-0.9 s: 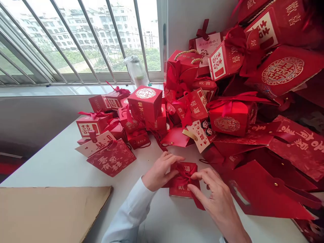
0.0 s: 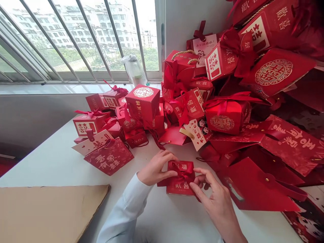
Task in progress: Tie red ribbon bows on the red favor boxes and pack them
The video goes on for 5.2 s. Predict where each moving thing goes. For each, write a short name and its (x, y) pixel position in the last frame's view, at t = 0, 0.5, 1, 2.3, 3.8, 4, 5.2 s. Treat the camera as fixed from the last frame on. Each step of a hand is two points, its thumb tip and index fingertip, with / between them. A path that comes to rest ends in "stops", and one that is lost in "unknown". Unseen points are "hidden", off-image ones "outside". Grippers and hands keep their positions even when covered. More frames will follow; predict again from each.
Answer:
left hand: (180, 172)/(178, 164) (177, 168)/(175, 167) (181, 168)/(176, 172) (183, 172)/(178, 171) (175, 163)/(173, 165) (174, 159)/(175, 166) (172, 170)/(178, 169)
right hand: (193, 181)/(194, 173) (195, 170)/(191, 162) (196, 167)/(191, 162) (198, 166)/(194, 166) (193, 180)/(198, 188) (190, 183)/(195, 189) (192, 178)/(193, 181)

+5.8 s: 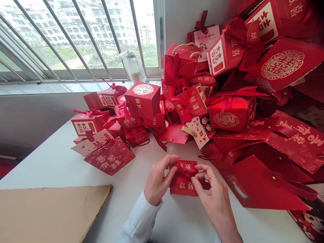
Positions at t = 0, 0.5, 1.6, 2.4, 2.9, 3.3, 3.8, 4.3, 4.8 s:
left hand: (175, 165)/(180, 160) (171, 166)/(178, 159) (176, 161)/(184, 163) (174, 165)/(181, 166) (174, 164)/(181, 166) (174, 164)/(181, 166) (174, 165)/(181, 166) (174, 166)/(181, 167) (170, 178)/(166, 169)
right hand: (195, 176)/(194, 169) (194, 178)/(194, 170) (198, 174)/(197, 167) (199, 170)/(195, 166) (200, 171)/(196, 167) (201, 172)/(197, 169) (202, 174)/(199, 170) (202, 174)/(200, 170) (201, 176)/(202, 166)

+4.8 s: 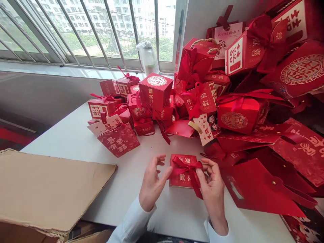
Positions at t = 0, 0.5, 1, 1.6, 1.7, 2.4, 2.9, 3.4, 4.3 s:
small red favor box with gold characters and ribbon bow: (183, 171) (184, 170) (183, 170) (184, 171) (184, 171) (183, 171) (191, 171) (191, 170) (189, 170)
left hand: (171, 166)/(168, 158) (174, 174)/(169, 180) (174, 180)/(172, 184) (174, 180)/(170, 188) (174, 183)/(170, 189) (175, 187)/(168, 193) (196, 168)/(195, 169) (196, 171)/(193, 174) (190, 168)/(189, 168)
right hand: (200, 168)/(203, 160) (190, 174)/(188, 173) (188, 167)/(187, 168) (199, 166)/(198, 163) (197, 164)/(198, 166) (195, 159)/(197, 161) (196, 160)/(197, 162) (197, 158)/(197, 160) (194, 154)/(198, 162)

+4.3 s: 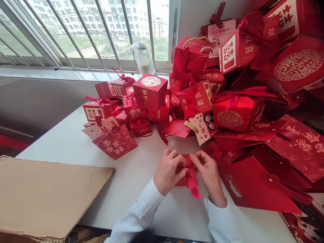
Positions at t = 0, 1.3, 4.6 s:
left hand: (187, 169)/(185, 168) (177, 159)/(173, 154) unknown
right hand: (191, 155)/(194, 162) (201, 179)/(198, 172) (189, 178)/(187, 180)

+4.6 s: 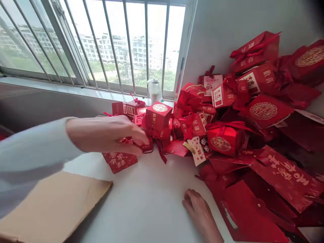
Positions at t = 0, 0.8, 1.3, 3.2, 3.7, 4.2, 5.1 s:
bright red favor box with round gold emblem, bow and cord: (225, 139) (238, 127) (182, 199) (179, 204) stops
red favor box with double-happiness label and ribbon bow: (194, 126) hidden hidden (171, 162) (166, 168) (162, 178) (160, 179)
flat plain red gift bag with cord handle: (176, 148) (176, 148) (176, 148) (176, 148) (176, 148) (182, 157) (180, 160)

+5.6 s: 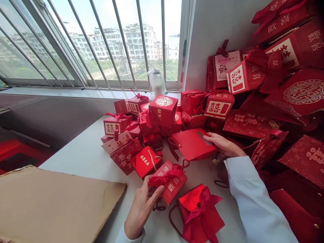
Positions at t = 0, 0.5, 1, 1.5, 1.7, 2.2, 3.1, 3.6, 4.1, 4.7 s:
bright red favor box with round gold emblem, bow and cord: (200, 213) (200, 213) (200, 213) (200, 213) (200, 213) (200, 213) (198, 204) (198, 194) (196, 186) (196, 186)
red favor box with double-happiness label and ribbon bow: (169, 182) (172, 178) (173, 178) (183, 173) (187, 168) (189, 167) (177, 165) (174, 154) stops
flat plain red gift bag with cord handle: (194, 144) (188, 156) (182, 152) (195, 146) (195, 144) (199, 147) stops
left hand: (163, 183)/(160, 180) (164, 179)/(162, 177) (165, 178)/(164, 175) (174, 170)/(174, 167) (177, 161)/(177, 157) (182, 181)/(184, 170) (174, 175)/(181, 146) (171, 161)/(174, 136) (190, 186)/(189, 182) (177, 182)/(183, 183)
right hand: (200, 137)/(198, 136) (189, 143)/(188, 147) (188, 150)/(185, 142) (202, 139)/(196, 134) (202, 138)/(197, 129) (219, 230)/(207, 188) (209, 220)/(189, 185) (204, 205)/(194, 172) (207, 188)/(206, 169) (214, 184)/(214, 175)

